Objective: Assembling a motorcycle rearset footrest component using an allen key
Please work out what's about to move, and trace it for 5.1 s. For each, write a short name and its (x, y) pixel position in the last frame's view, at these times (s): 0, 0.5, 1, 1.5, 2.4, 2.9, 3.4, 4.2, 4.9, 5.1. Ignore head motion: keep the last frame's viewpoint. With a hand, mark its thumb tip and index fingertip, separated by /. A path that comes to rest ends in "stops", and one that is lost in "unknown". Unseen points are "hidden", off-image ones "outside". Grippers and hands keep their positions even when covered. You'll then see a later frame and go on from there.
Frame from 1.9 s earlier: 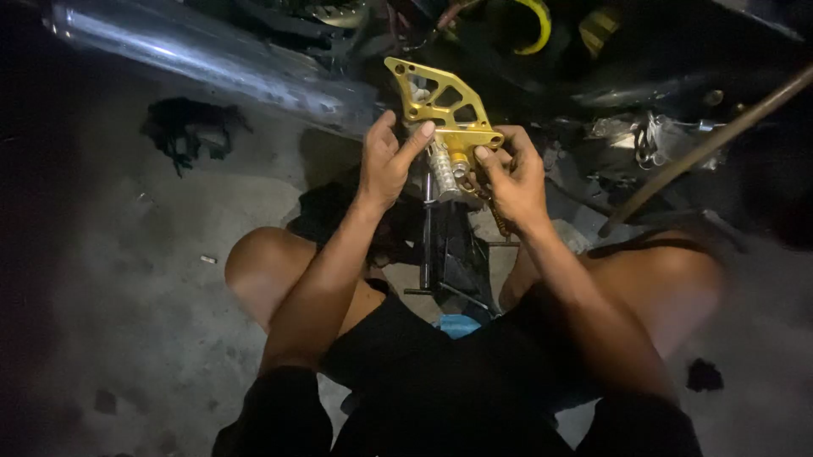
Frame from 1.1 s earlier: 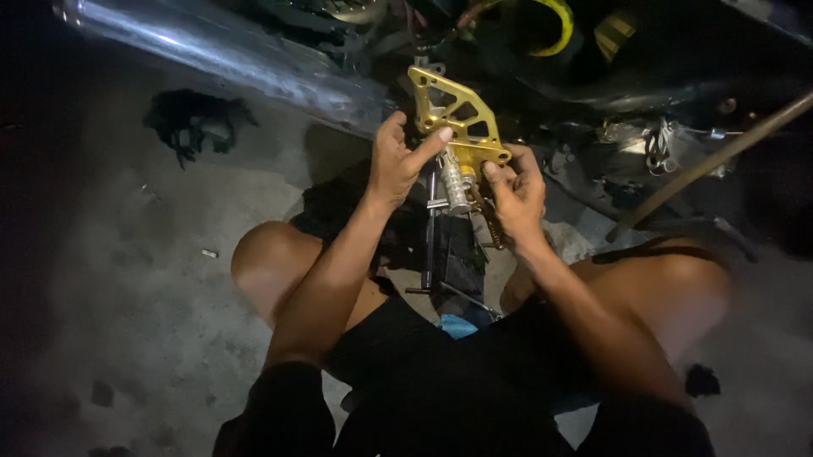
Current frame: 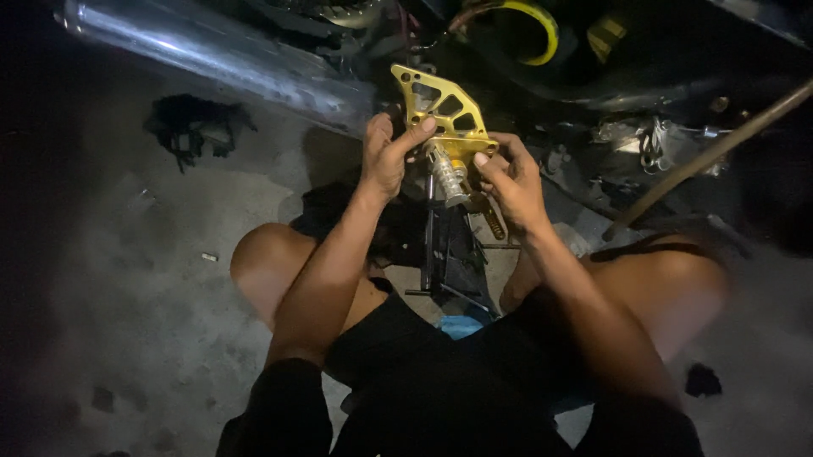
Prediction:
gold rearset footrest assembly: (448, 136) (450, 129) (464, 105) (444, 122) (443, 106) (442, 108) (444, 109) (452, 126) (458, 123) (448, 134)
silver brake master cylinder: (423, 91) (423, 88) (420, 87) (418, 81) hidden hidden hidden (426, 71) (413, 89) (416, 73)
left hand: (433, 124)/(425, 121) (443, 132)/(434, 125) (421, 144)/(425, 121) (417, 129)/(407, 141) (417, 107)/(416, 85) (425, 98)/(415, 83) (438, 97)/(421, 84) (432, 128)/(420, 120) (426, 135)/(405, 106) (445, 134)/(425, 125)
right hand: (481, 159)/(487, 143) (486, 147)/(491, 132) (503, 125)/(508, 112) (484, 135)/(489, 120) (482, 121)/(491, 113) (488, 121)/(491, 120) (492, 118)/(492, 121) (498, 126)/(495, 124) (510, 127)/(502, 125) (496, 131)/(493, 131)

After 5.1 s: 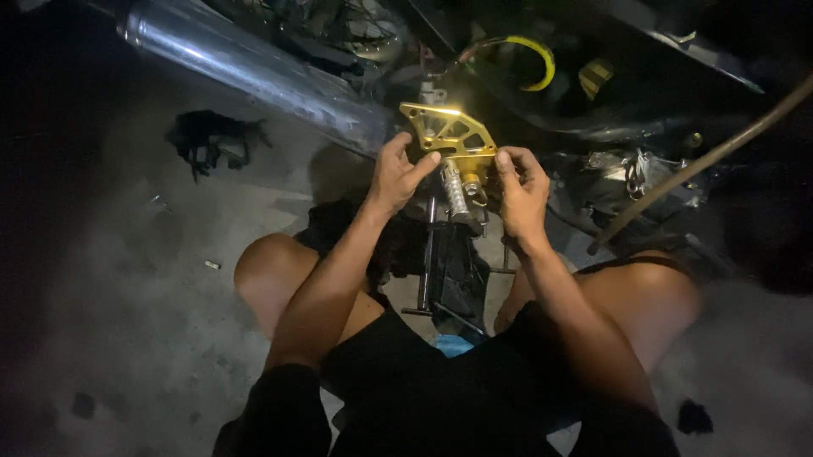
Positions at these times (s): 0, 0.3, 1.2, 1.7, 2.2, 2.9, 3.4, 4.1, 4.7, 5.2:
silver brake master cylinder: (431, 99) (433, 97) (431, 97) (432, 100) (433, 99) hidden hidden hidden hidden (441, 131)
left hand: (454, 154)/(435, 145) (446, 145)/(425, 151) (451, 146)/(431, 138) (449, 153)/(432, 145) (449, 147)/(431, 145) (458, 140)/(434, 145) (442, 140)/(443, 147) (442, 141)/(442, 139) (447, 146)/(443, 154) (446, 149)/(445, 155)
right hand: (499, 155)/(496, 155) (507, 151)/(503, 151) (507, 144)/(503, 142) (500, 156)/(495, 158) (502, 156)/(494, 155) (490, 156)/(486, 155) (501, 159)/(486, 166) (573, 210)/(554, 225) (468, 245)/(474, 242) (471, 239)/(481, 247)

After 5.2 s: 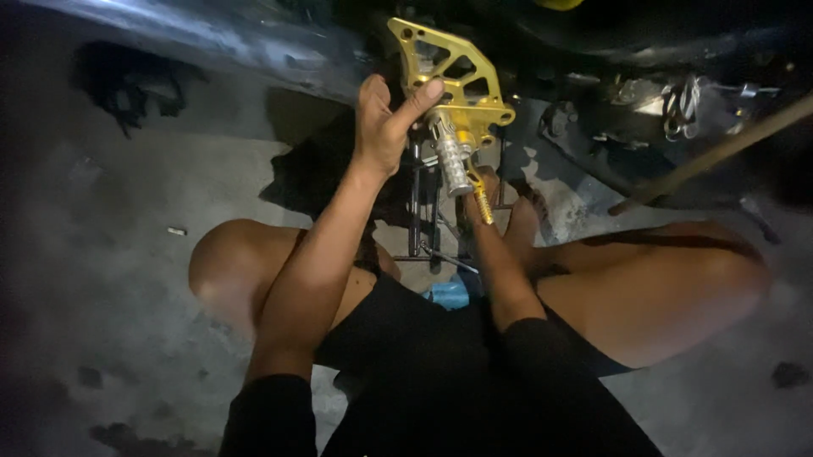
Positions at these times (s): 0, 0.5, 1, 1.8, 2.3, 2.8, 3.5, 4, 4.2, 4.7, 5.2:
gold rearset footrest assembly: (457, 108) (464, 91) (460, 101) (430, 97) (434, 94) (431, 93) (440, 88) (434, 82) (440, 81) stops
silver brake master cylinder: (428, 61) (430, 40) (411, 7) (403, 9) (413, 22) (414, 23) (418, 27) (419, 21) (425, 19) stops
left hand: (436, 89)/(435, 96) (441, 77)/(417, 91) (455, 80)/(418, 103) (424, 82)/(378, 103) (428, 87)/(382, 109) (427, 83)/(382, 108) (425, 87)/(398, 93) (426, 88)/(383, 113) (425, 91)/(398, 108) (425, 87)/(400, 102) (429, 85)/(403, 102)
right hand: (465, 165)/(476, 173) (459, 166)/(471, 162) (491, 153)/(494, 147) (434, 95)/(431, 74) (442, 123)/(431, 104) (421, 132)/(439, 107) (443, 104)/(457, 99) (445, 116)/(452, 97) (446, 110)/(464, 97) (440, 113)/(463, 99) (431, 96)/(461, 116)

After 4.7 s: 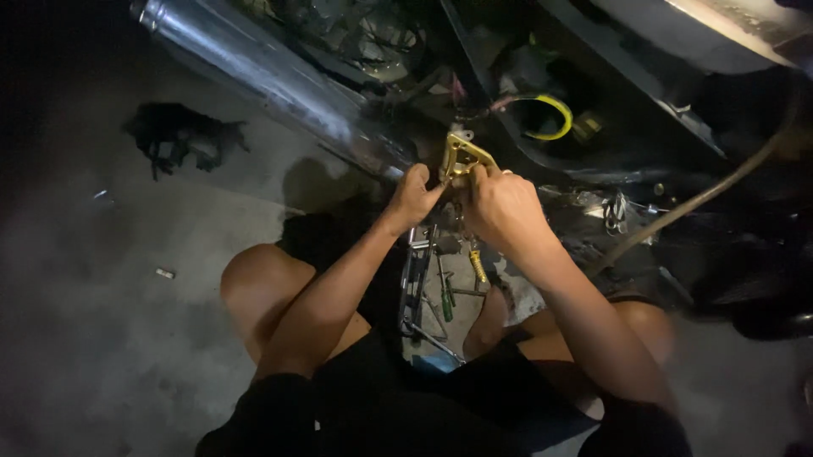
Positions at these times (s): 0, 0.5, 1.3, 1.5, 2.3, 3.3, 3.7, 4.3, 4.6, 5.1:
silver brake master cylinder: (456, 137) (453, 140) (451, 135) (451, 130) (432, 133) (438, 136) (437, 138) (441, 138) (442, 140) (446, 144)
left hand: (446, 181)/(424, 190) (448, 182)/(425, 192) (458, 177)/(435, 180) (442, 180)/(408, 189) (432, 168)/(425, 156) (446, 163)/(435, 155) (456, 168)/(441, 160) (459, 165)/(437, 173) (462, 166)/(441, 172) (468, 171)/(441, 176)
right hand: (466, 193)/(482, 187) (461, 181)/(478, 199) (471, 185)/(478, 183) (471, 179)/(475, 182) (483, 168)/(488, 173) (476, 176)/(479, 192) (477, 176)/(478, 189) (480, 177)/(508, 163) (459, 179)/(472, 179) (465, 180)/(478, 169)

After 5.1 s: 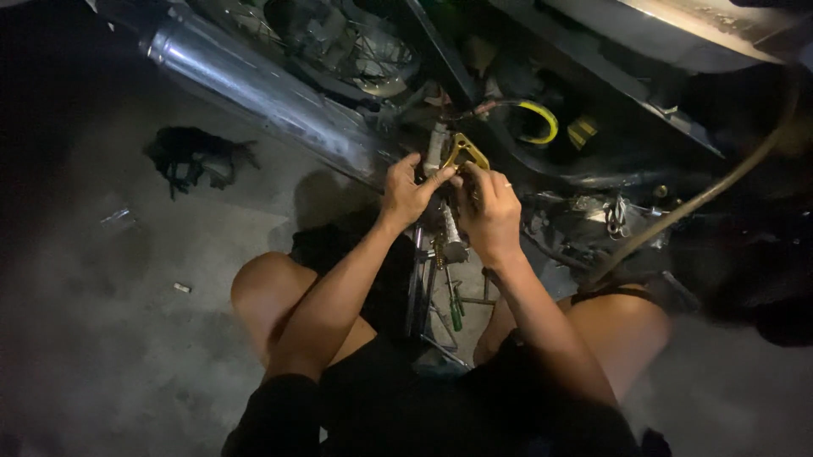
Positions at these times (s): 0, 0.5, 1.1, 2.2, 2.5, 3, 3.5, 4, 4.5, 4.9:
right hand: (455, 178)/(466, 168) (456, 180)/(470, 170) (455, 181)/(466, 180) (457, 183)/(450, 170) (450, 180)/(459, 160) (452, 178)/(457, 175) (456, 184)/(459, 170) (451, 187)/(465, 166) (449, 178)/(455, 165) (454, 180)/(455, 173)

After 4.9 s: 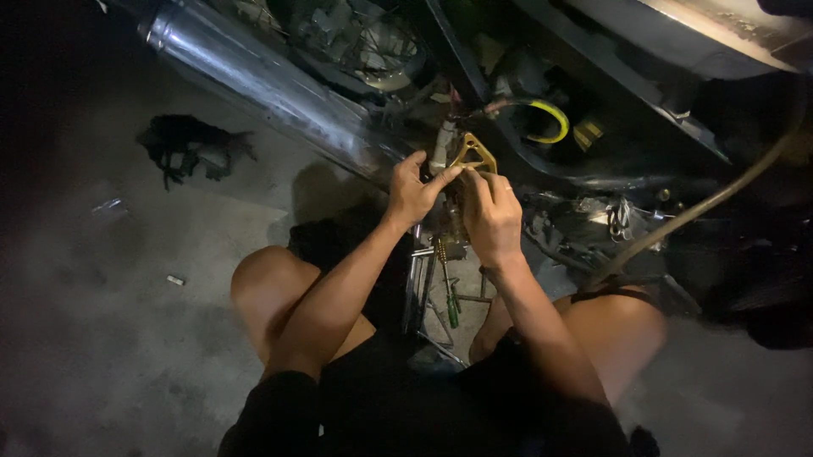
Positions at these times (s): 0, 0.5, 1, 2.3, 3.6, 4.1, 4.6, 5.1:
gold rearset footrest assembly: (470, 163) (472, 163) (472, 165) (472, 166) (472, 177) (471, 191) (500, 231) (471, 256)
silver brake master cylinder: (443, 146) (445, 146) (447, 146) (447, 144) (449, 141) (446, 139) (455, 132) (455, 132)
left hand: (467, 169)/(442, 176) (467, 169)/(444, 176) (466, 167)/(440, 174) (470, 169)/(446, 173) (467, 173)/(454, 162) (461, 176)/(449, 171) (454, 189)/(433, 195) (467, 235)/(463, 232)
right hand: (464, 178)/(465, 170) (465, 180)/(472, 168) (469, 183)/(472, 166) (469, 175)/(474, 175) (479, 175)/(496, 165) (471, 189)/(480, 176) (505, 195)/(506, 210) (475, 235)/(477, 235)

